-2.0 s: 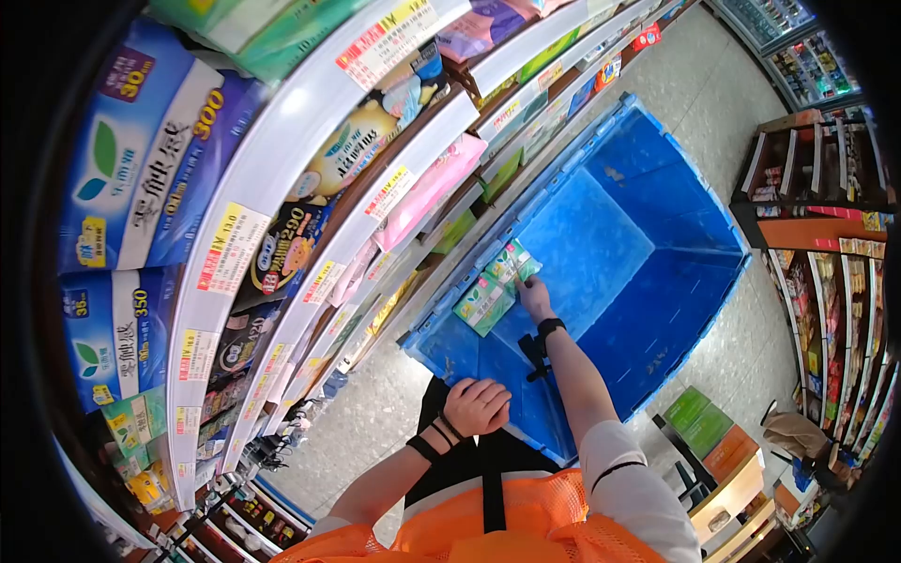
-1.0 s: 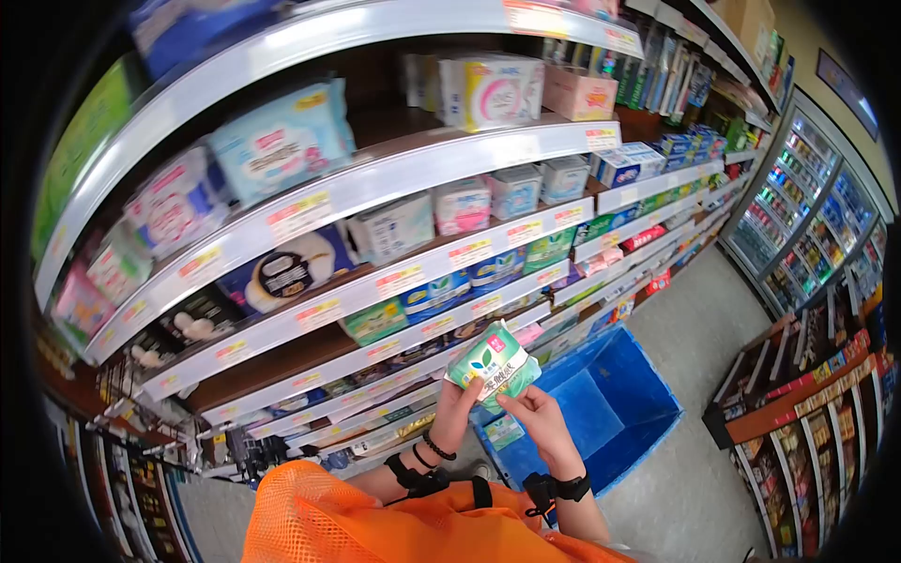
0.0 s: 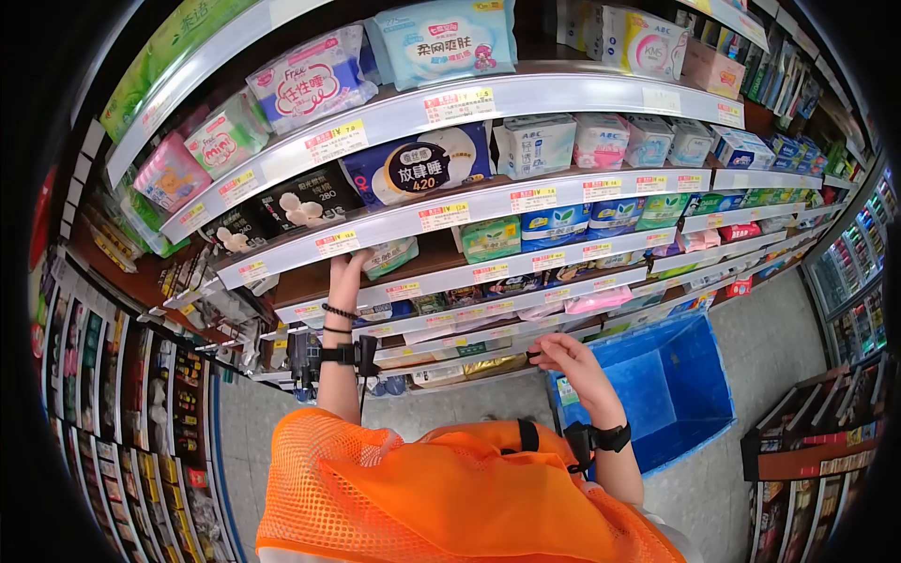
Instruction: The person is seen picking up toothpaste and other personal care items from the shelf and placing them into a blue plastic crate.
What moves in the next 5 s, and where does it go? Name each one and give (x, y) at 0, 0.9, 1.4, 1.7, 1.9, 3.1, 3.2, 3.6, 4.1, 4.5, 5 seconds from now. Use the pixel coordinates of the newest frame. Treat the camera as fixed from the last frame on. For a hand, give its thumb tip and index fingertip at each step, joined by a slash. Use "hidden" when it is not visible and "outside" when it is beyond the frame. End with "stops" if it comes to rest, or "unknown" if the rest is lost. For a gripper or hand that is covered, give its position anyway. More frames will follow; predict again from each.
green sanitary pad pack: (567, 390) (567, 390) (567, 390) (567, 384) (573, 383) (375, 347) (355, 350) (291, 303) (305, 289) (313, 286) (323, 276)
left hand: (366, 249)/(364, 239) (477, 309)/(465, 289) (591, 376)/(594, 373) (583, 353)/(585, 357) (572, 342)/(575, 348) (341, 366)/(336, 345) (321, 370)/(315, 347) (272, 324)/(255, 292) (276, 293)/(273, 274) (260, 267)/(280, 261) (272, 270)/(276, 264)
right hand: (548, 342)/(538, 342) (620, 356)/(612, 360) (585, 380)/(582, 390) (574, 380)/(574, 388) (583, 377)/(585, 382) (367, 379)/(368, 372) (350, 379)/(352, 374) (300, 316)/(307, 282) (312, 288)/(318, 265) (321, 249)/(323, 245) (326, 252)/(328, 247)

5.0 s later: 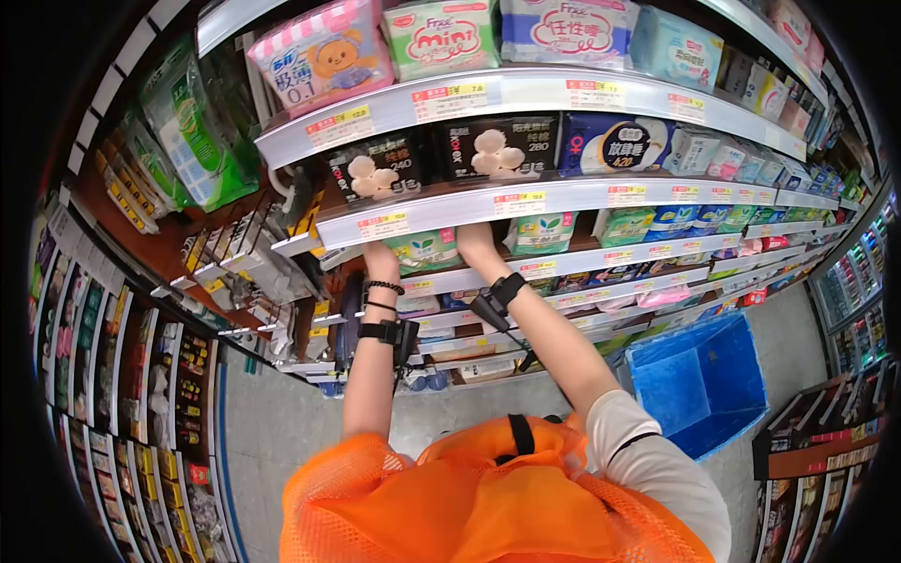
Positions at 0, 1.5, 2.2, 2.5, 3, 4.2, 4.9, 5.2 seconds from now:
blue plastic crate: (690, 383) (687, 390) (686, 385) (690, 383) (695, 383) (714, 374) (717, 377) (723, 375)
left hand: (357, 236)/(359, 230) (440, 296)/(398, 280) (672, 482)/(662, 464) (673, 482)/(663, 465) (676, 479)/(668, 464) (743, 441)/(730, 427) (765, 418)/(755, 406) (778, 405)/(768, 394)
right hand: (445, 218)/(442, 213) (655, 492)/(668, 480) (671, 530)/(671, 531) (676, 524)/(674, 523) (723, 459)/(731, 438) (783, 405)/(777, 399) (786, 441)/(783, 447) (795, 410)/(791, 414)

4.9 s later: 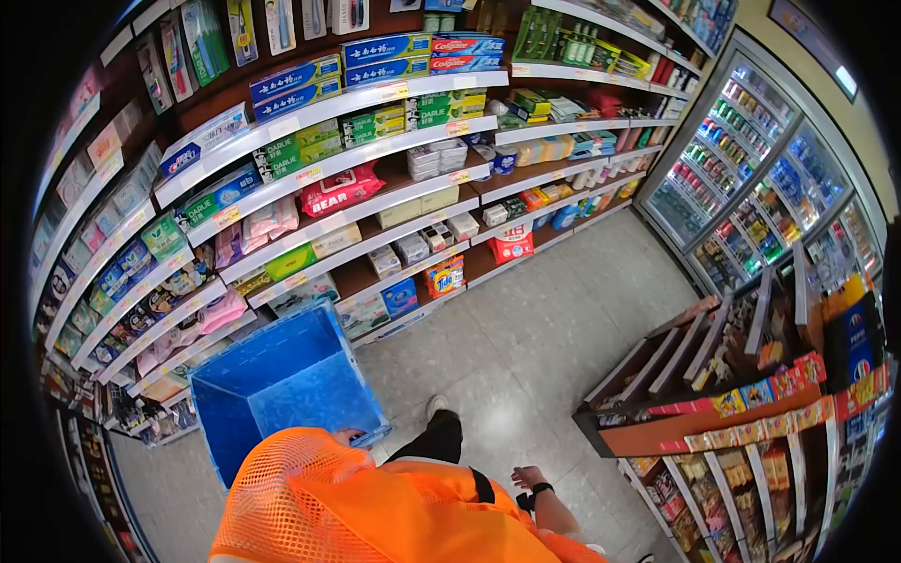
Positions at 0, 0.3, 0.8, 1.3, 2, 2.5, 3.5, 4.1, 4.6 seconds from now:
cream tissue pack: (438, 200) (438, 200) (438, 200) hidden hidden hidden (390, 267) (317, 346) (341, 394)
left hand: (370, 450)/(359, 431) (411, 428)/(397, 411) (407, 411)/(387, 399) (390, 403)/(368, 404) (371, 384)/(346, 391) (370, 390)/(348, 391) (349, 257)/(363, 272) (303, 351)/(308, 364) (337, 389)/(331, 419)
right hand: (511, 467)/(510, 475) (517, 419)/(518, 424) (504, 344)/(507, 349) (467, 229)/(477, 207) (451, 200)/(457, 191) (463, 196)/(469, 194) (392, 232)/(390, 236) (389, 274)/(381, 268) (485, 286)/(493, 288)

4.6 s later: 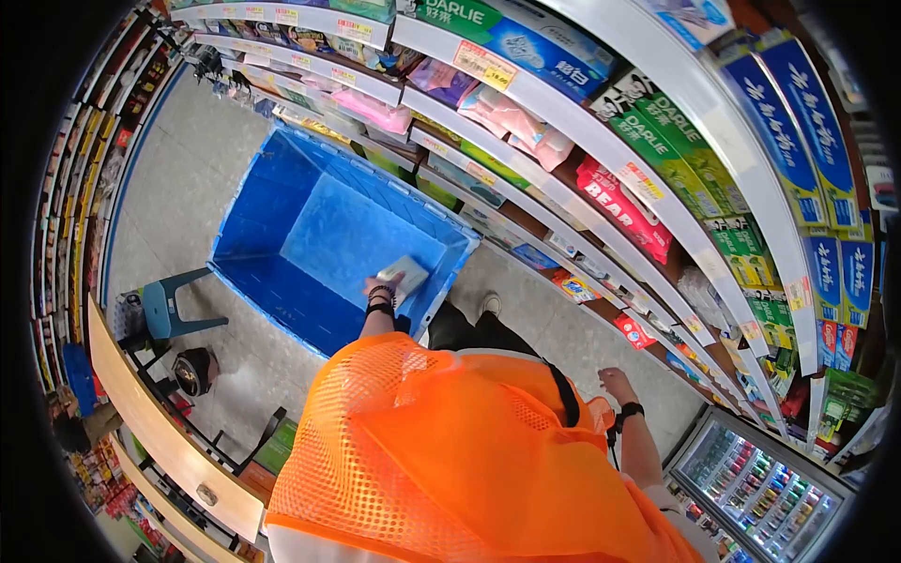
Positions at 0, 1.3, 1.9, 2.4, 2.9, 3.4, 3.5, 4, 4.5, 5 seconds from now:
cream tissue pack: (403, 277) (426, 255) (432, 242) stops
cream tissue pack: hidden hidden hidden hidden hidden (613, 272) (592, 289) (555, 291) (523, 277) (479, 293)
left hand: (405, 273)/(371, 280) (411, 274)/(404, 254) (455, 240)/(452, 243) (465, 281)/(455, 254) (463, 285)/(451, 258) (471, 277)/(463, 249) (487, 273)/(481, 247) (553, 328)/(555, 256) (512, 296)/(504, 264) (446, 275)/(468, 278)
right hand: (597, 370)/(598, 374) (587, 376)/(590, 376) (649, 298)/(667, 298) (634, 259)/(646, 254) (647, 263)/(654, 259) (631, 301)/(660, 286) (621, 308)/(636, 289) (619, 283)/(576, 287) (589, 271)/(550, 281) (525, 318)/(515, 276)

